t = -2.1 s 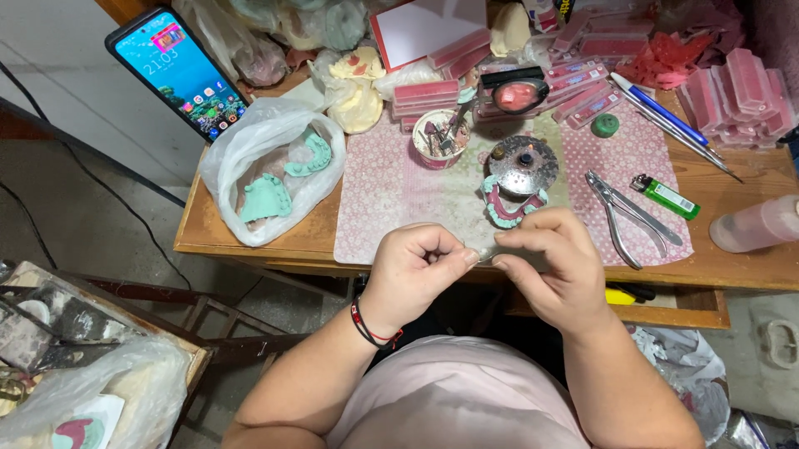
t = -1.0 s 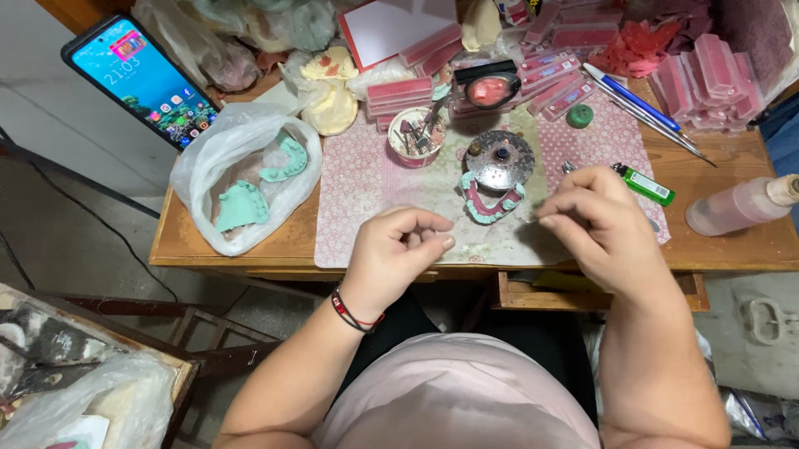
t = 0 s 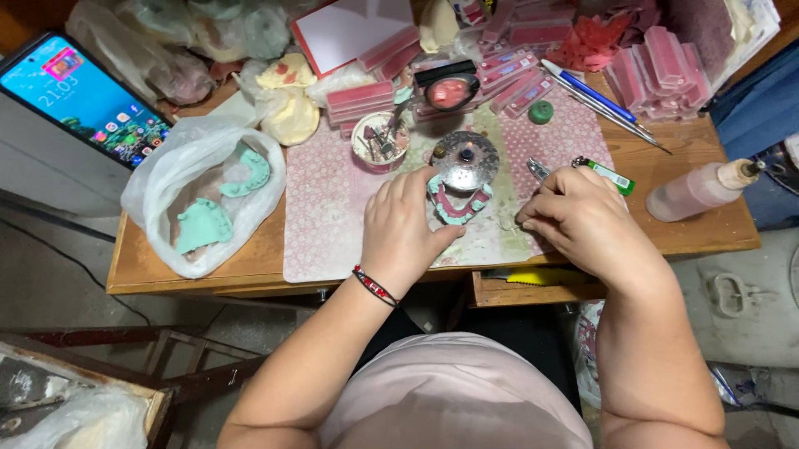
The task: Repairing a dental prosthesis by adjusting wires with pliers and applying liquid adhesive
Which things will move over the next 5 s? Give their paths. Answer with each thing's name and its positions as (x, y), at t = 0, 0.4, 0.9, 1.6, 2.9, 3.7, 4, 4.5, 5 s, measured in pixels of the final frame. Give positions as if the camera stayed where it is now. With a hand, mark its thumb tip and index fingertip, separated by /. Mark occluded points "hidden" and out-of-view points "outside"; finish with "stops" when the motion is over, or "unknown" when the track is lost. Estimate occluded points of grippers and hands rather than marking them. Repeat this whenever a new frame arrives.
green dental model with pink wax: (457, 210) (450, 214) (446, 207) (444, 186) (442, 185) (439, 181) (436, 180) (438, 183) (447, 189)
translucent bottle with nozzle: (698, 191) (698, 191) (703, 188) (510, 230) (472, 230) (478, 225) (476, 225) (516, 207) (725, 188)
left hand: (461, 233)/(435, 175) (453, 235)/(423, 174) (454, 224)/(410, 172) (450, 208)/(418, 159) (443, 204)/(416, 163) (445, 198)/(419, 159) (444, 200)/(417, 159) (446, 206)/(417, 162) (456, 211)/(419, 170)
right hand: (523, 222)/(528, 220) (518, 216)/(521, 211) (682, 197)/(772, 175) (481, 256)/(520, 198) (450, 250)/(473, 203) (461, 240)/(485, 197) (456, 238)/(481, 196) (492, 222)/(528, 182) (696, 192)/(736, 187)

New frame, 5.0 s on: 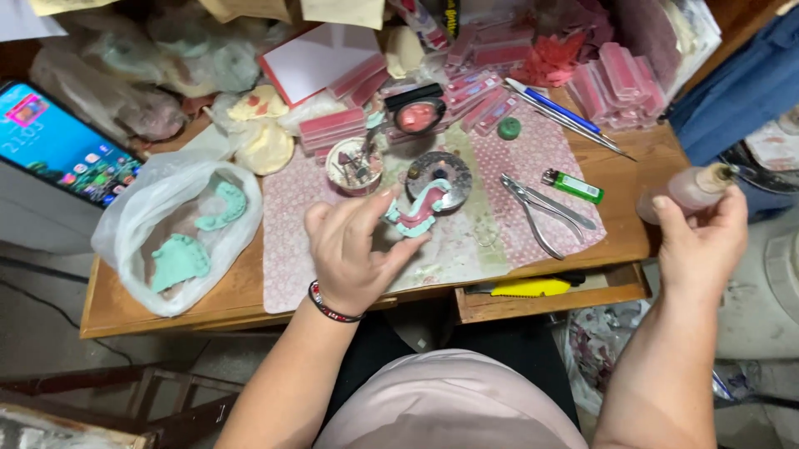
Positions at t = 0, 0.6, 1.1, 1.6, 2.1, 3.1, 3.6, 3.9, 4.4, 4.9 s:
green dental model with pink wax: (416, 213) (413, 211) (410, 211) (404, 209) (406, 213) (404, 210) (409, 214) (402, 210) stops
left hand: (429, 232)/(388, 195) (424, 230)/(382, 197) (426, 234)/(377, 195) (417, 236)/(368, 197) (415, 237)/(370, 203) (409, 225)/(370, 203) (422, 238)/(371, 202) (406, 230)/(369, 191) (401, 231)/(362, 191) (413, 238)/(360, 187)
right hand: (660, 196)/(696, 190) (463, 268)/(477, 251) (484, 253)/(492, 217) (412, 296)/(428, 265) (407, 281)/(418, 254) (412, 292)/(430, 274) (425, 280)/(442, 265) (398, 291)/(418, 272) (393, 288)/(413, 267) (770, 222)/(798, 243)

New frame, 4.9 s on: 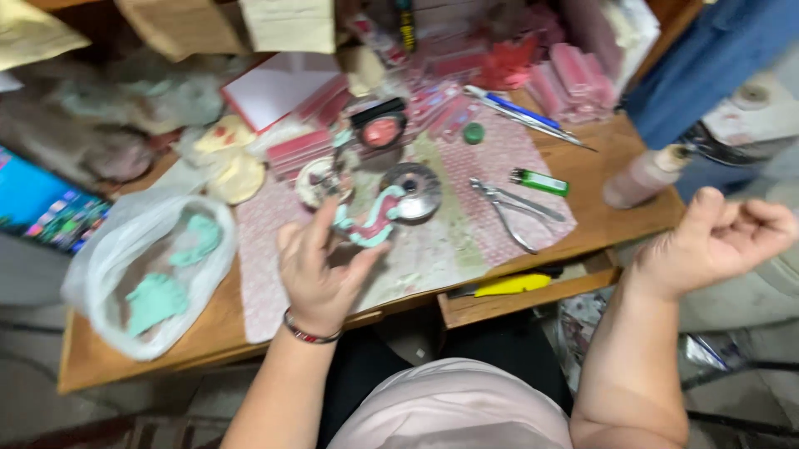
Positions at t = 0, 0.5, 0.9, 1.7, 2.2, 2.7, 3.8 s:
translucent bottle with nozzle: (642, 177) (621, 185) (435, 253) (433, 248) (420, 258) (412, 263) (637, 178)
right hand: (720, 193)/(747, 211) (585, 191)/(630, 174) (421, 281)/(436, 222) (416, 267)/(436, 218) (406, 287)/(419, 238) (397, 291)/(408, 241) (614, 190)/(647, 164)

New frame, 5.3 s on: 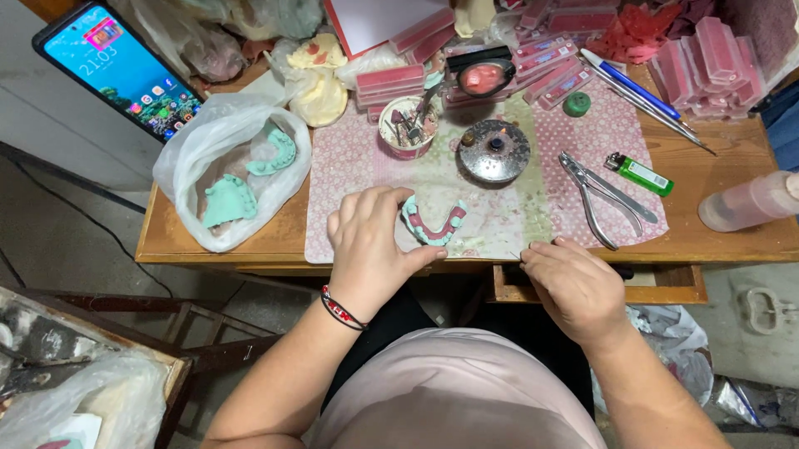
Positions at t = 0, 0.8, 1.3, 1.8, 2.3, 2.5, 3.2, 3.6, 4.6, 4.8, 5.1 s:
small bent metal wire: hidden (454, 228) (427, 210) (429, 214) (430, 223) (431, 224) (442, 229) (441, 227) hidden hidden hidden
left hand: (438, 259)/(409, 196) (439, 224)/(441, 224) (422, 200)/(420, 202) (414, 205)/(408, 203) (439, 245)/(417, 172) (438, 246)/(424, 188) (441, 249)/(429, 225) (441, 248)/(431, 227) (439, 248)/(430, 231) stops
right hand: (522, 269)/(524, 270) (458, 256)/(473, 267) (481, 196)/(476, 178) (441, 202)/(437, 203) (443, 205)/(443, 209) (445, 212)/(447, 214) (451, 219)/(455, 225) (450, 216)/(452, 220) (462, 241)/(451, 224) (464, 237)/(455, 227) (460, 231)/(450, 228)

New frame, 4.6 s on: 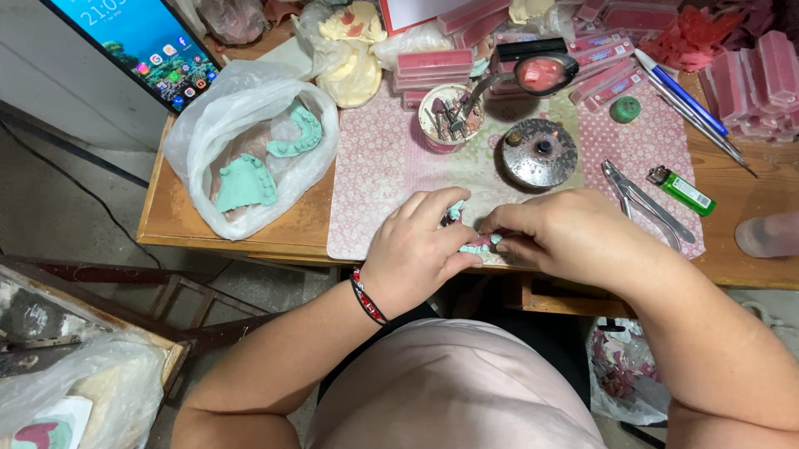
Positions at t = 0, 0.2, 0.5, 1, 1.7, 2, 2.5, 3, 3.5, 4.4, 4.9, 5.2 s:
green dental model with pink wax: (474, 239) (474, 238) (472, 238) (472, 237) (483, 237) (484, 235) (489, 237) (493, 233) (494, 204) (504, 190) (508, 192) (508, 196)
translucent bottle with nozzle: (769, 234) (769, 234) (769, 234) (769, 234) (769, 234) (769, 234) (769, 234) (769, 234) outside (557, 229) (549, 244) (559, 247)
left hand: (480, 255)/(471, 235) (480, 256)/(469, 236) (484, 253)/(465, 235) (486, 254)/(462, 239) (492, 258)/(469, 238) (488, 259)/(486, 216) (493, 257)/(482, 197) (507, 262)/(486, 183) (513, 235)/(493, 178) (513, 213)/(515, 136) (519, 213)/(516, 143) (522, 219)/(514, 147)
right hand: (504, 249)/(492, 229) (508, 245)/(498, 234) (505, 240)/(494, 234) (512, 240)/(491, 235) (504, 243)/(491, 213) (503, 242)/(496, 205) (506, 242)/(505, 200) (538, 242)/(557, 183) (754, 226)/outside (523, 244)/(569, 193) (510, 268)/(545, 215) (522, 269)/(552, 220)

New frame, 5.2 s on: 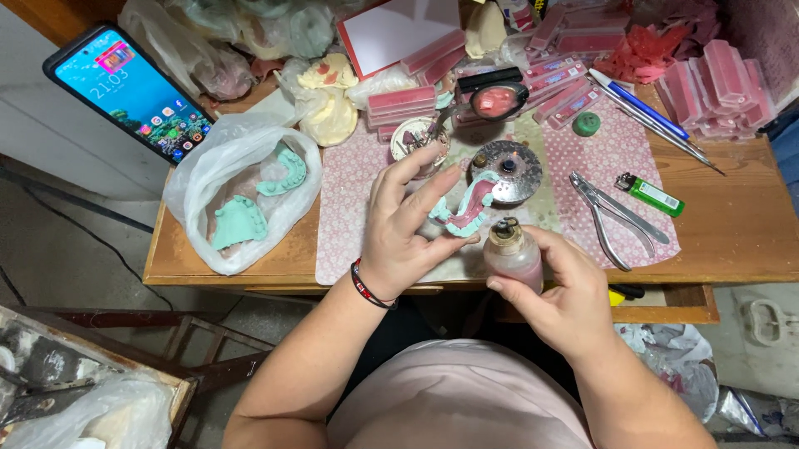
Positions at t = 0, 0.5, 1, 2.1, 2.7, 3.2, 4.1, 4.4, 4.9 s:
green dental model with pink wax: (466, 213) (466, 213) (460, 215) (452, 206) (452, 207) (449, 203) stops
translucent bottle with nozzle: (512, 256) (521, 253) (779, 212) (797, 201) stops
thin metal wax carving tool: (657, 131) (657, 131) (657, 131) (641, 115) (653, 126) (581, 265) (510, 261) stops
left hand: (482, 233)/(459, 170) (485, 236)/(462, 170) (474, 241)/(459, 193) (466, 235)/(447, 165) (467, 235)/(448, 167) (465, 230)/(444, 162) (435, 200)/(442, 174) stops
right hand: (493, 280)/(515, 232) (497, 273)/(522, 228) (708, 221)/(776, 199) (681, 141)/(689, 122) (678, 146)/(669, 133) (543, 239)/(537, 217) (493, 253)/(477, 242) stops

